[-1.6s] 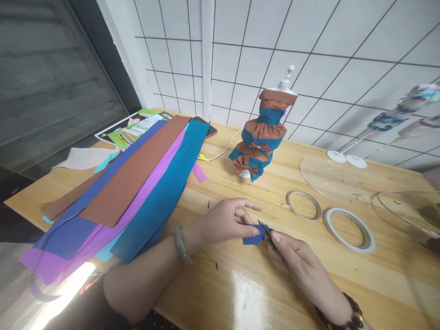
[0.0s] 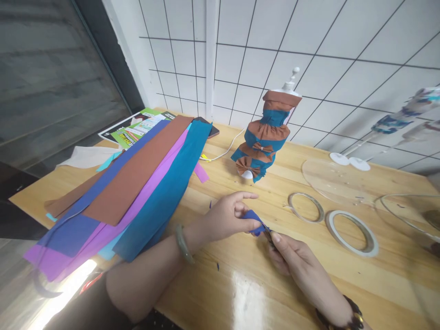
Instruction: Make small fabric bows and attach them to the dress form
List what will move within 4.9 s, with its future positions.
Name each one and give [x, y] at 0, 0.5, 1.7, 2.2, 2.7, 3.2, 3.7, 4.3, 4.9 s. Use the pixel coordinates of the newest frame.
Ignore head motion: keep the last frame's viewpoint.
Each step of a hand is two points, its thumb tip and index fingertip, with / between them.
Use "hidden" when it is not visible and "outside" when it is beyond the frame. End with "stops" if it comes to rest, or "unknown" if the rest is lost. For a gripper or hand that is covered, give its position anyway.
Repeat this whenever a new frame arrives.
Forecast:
left hand: [262, 227]/[259, 199] [265, 238]/[263, 197] [263, 231]/[260, 197] stops

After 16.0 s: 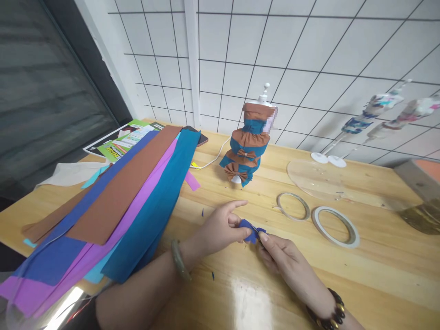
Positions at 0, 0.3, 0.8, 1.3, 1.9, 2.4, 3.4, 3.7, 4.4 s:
small blue fabric piece: [249, 230] [250, 232] [250, 234] [251, 234] [250, 235] [254, 239] stops

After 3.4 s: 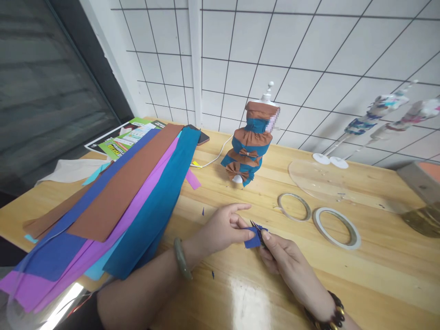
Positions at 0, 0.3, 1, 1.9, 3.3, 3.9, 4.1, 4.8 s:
thread snips with yellow handle: [261, 234] [261, 234] [260, 235] [260, 235] hidden [282, 238] [282, 238] [285, 235]

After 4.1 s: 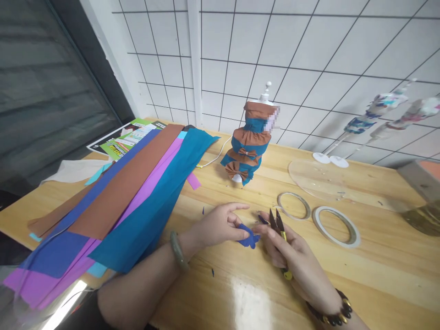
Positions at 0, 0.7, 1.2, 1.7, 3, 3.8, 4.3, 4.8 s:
small blue fabric piece: [249, 237] [248, 234] [249, 230] [246, 226] [249, 227] [249, 227] stops
thread snips with yellow handle: [281, 236] [284, 233] [280, 237] [278, 235] [262, 235] [261, 234] stops
left hand: [251, 236]/[249, 208] [252, 236]/[250, 208] [256, 240]/[253, 205] [254, 229]/[251, 201] [256, 232]/[252, 197] [256, 230]/[252, 200] stops
right hand: [266, 230]/[261, 214] [266, 230]/[264, 213] [256, 237]/[259, 226] [263, 234]/[257, 223] [264, 241]/[251, 244] [263, 231]/[265, 253] [262, 232]/[255, 249] [263, 232]/[251, 248]

